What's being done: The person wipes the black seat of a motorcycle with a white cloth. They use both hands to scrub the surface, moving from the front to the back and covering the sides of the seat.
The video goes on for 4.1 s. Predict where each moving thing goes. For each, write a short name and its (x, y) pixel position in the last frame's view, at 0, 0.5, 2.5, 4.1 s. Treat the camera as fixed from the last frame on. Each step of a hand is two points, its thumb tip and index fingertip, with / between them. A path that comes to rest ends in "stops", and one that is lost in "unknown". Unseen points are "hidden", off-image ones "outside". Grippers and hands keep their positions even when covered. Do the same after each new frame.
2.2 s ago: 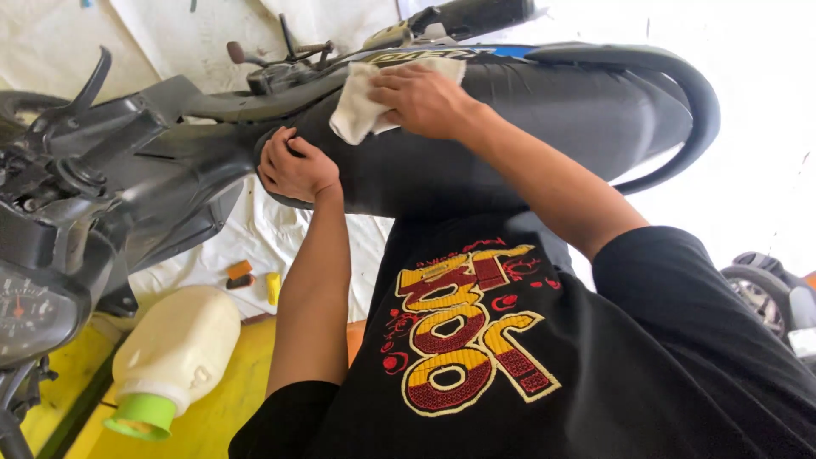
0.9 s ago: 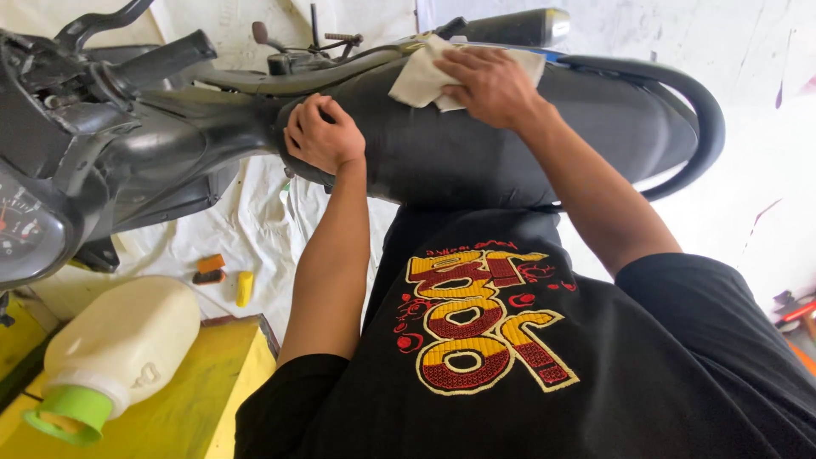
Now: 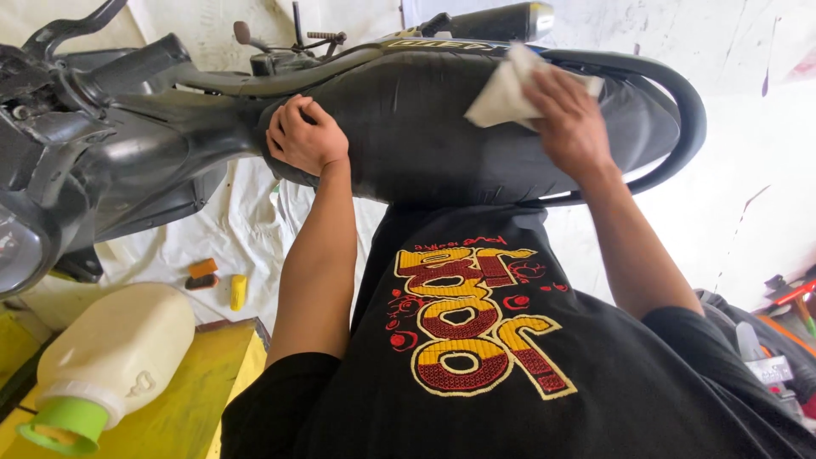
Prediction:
white cleaning cloth: (523, 89) (551, 87) hidden (366, 164)
left hand: (303, 97)/(307, 100) (303, 100)/(307, 103) (274, 133)/(246, 145) (248, 139)/(266, 139)
right hand: (534, 116)/(525, 88) (545, 109)/(546, 80) unknown

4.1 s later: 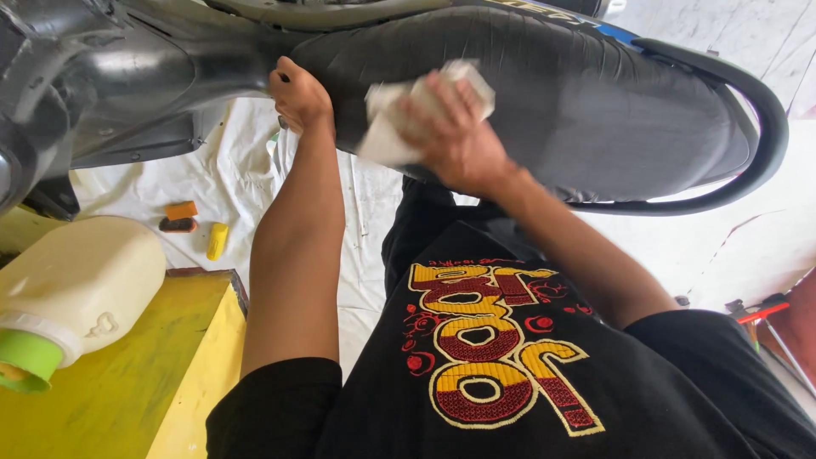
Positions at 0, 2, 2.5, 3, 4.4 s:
white cleaning cloth: (418, 112) (393, 211) (399, 116) outside outside
right hand: (424, 162)/(396, 133) (413, 204)/(395, 186) (387, 153)/(376, 121) outside (526, 17)/outside

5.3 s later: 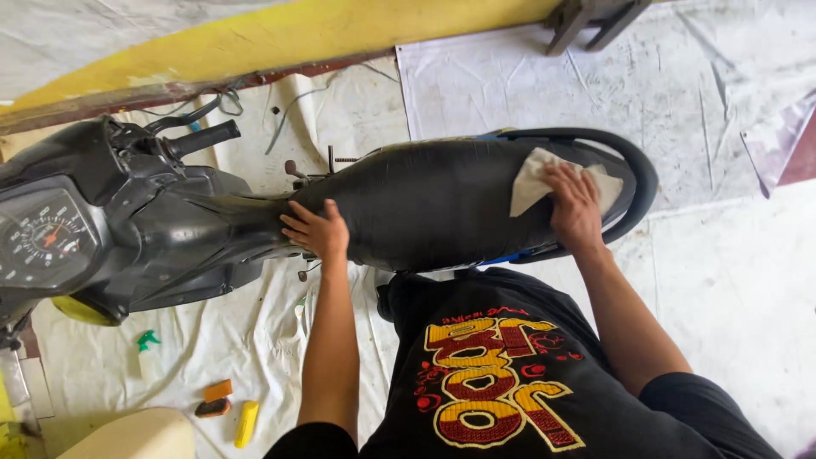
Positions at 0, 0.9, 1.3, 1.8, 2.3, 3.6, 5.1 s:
white cleaning cloth: (551, 182) (521, 171) (490, 161) (423, 138) (484, 155) (463, 143) (399, 159)
left hand: (323, 198)/(287, 202) (494, 140)/(485, 138) (472, 163)/(490, 164) (436, 144)/(414, 131) (462, 176)/(501, 153) (473, 153)/(502, 117) (414, 171)/(421, 136)
right hand: (554, 192)/(537, 178) (535, 174)/(527, 164) (495, 188)/(491, 173) (532, 167)/(535, 135) (562, 144)/(560, 133) (578, 148)/(596, 132) (568, 156)/(595, 128)

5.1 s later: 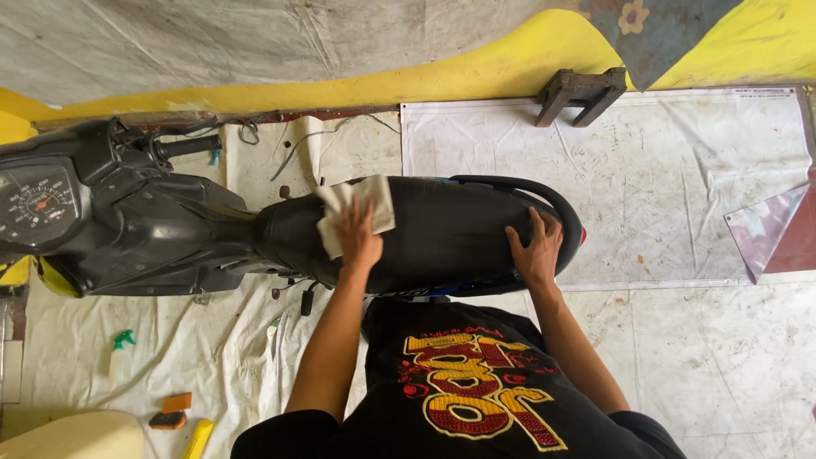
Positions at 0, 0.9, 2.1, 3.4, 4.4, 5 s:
white cleaning cloth: (356, 214) (360, 212) (436, 233) (365, 245) (365, 232) (362, 213)
left hand: (369, 226)/(378, 196) (383, 217)/(375, 187) (430, 270)/(454, 229) (367, 247)/(372, 241) (299, 241)/(269, 235) (281, 204)/(244, 235)
right hand: (508, 229)/(532, 206) (547, 259)/(547, 263) (534, 298)/(531, 293) (371, 250)/(378, 235) (324, 257)/(344, 215) (333, 237)/(336, 207)

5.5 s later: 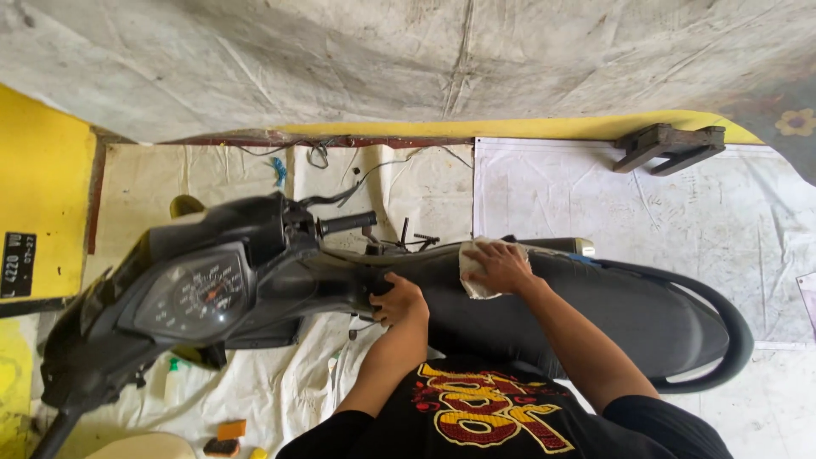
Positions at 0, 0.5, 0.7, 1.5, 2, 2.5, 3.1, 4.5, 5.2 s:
white cleaning cloth: (487, 266) (470, 266) (467, 270) (592, 277) (565, 306) (581, 316) (592, 335) (531, 365) (503, 347)
left hand: (389, 275)/(371, 299) (381, 259)/(367, 280) (380, 260)/(367, 281) (379, 273)/(369, 288) (380, 284)/(373, 292) (361, 444)/(366, 451) (500, 366)/(497, 357) (509, 398)/(513, 383) (528, 342)/(498, 313)
right hand: (464, 278)/(466, 250) (441, 270)/(444, 267) (445, 275)/(445, 275) (588, 285)/(586, 266) (543, 314)/(548, 302) (575, 332)/(575, 317) (581, 344)/(576, 336) (573, 398)/(572, 381) (568, 369)/(578, 336)

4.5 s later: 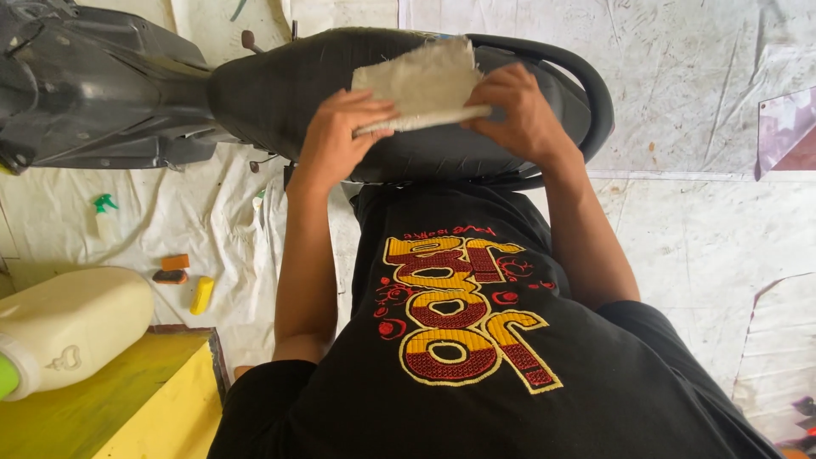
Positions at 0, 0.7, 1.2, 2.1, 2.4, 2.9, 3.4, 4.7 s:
white cleaning cloth: (418, 87) (402, 98) (375, 106) (418, 100) (413, 115) (447, 77) (453, 95) (366, 36)
left hand: (391, 129)/(395, 110) (431, 91)/(393, 49) (396, 118)/(360, 84) (440, 120)/(414, 71) (436, 137)/(420, 87) (474, 82)/(444, 47) (383, 89)/(355, 56) (346, 88)/(333, 53)
right hand: (468, 128)/(467, 106) (474, 114)/(487, 70) (488, 95)/(494, 68) (508, 88)/(521, 69) (509, 87)/(521, 70) (541, 92)/(541, 77) (432, 120)/(435, 80) (364, 70)/(357, 30)

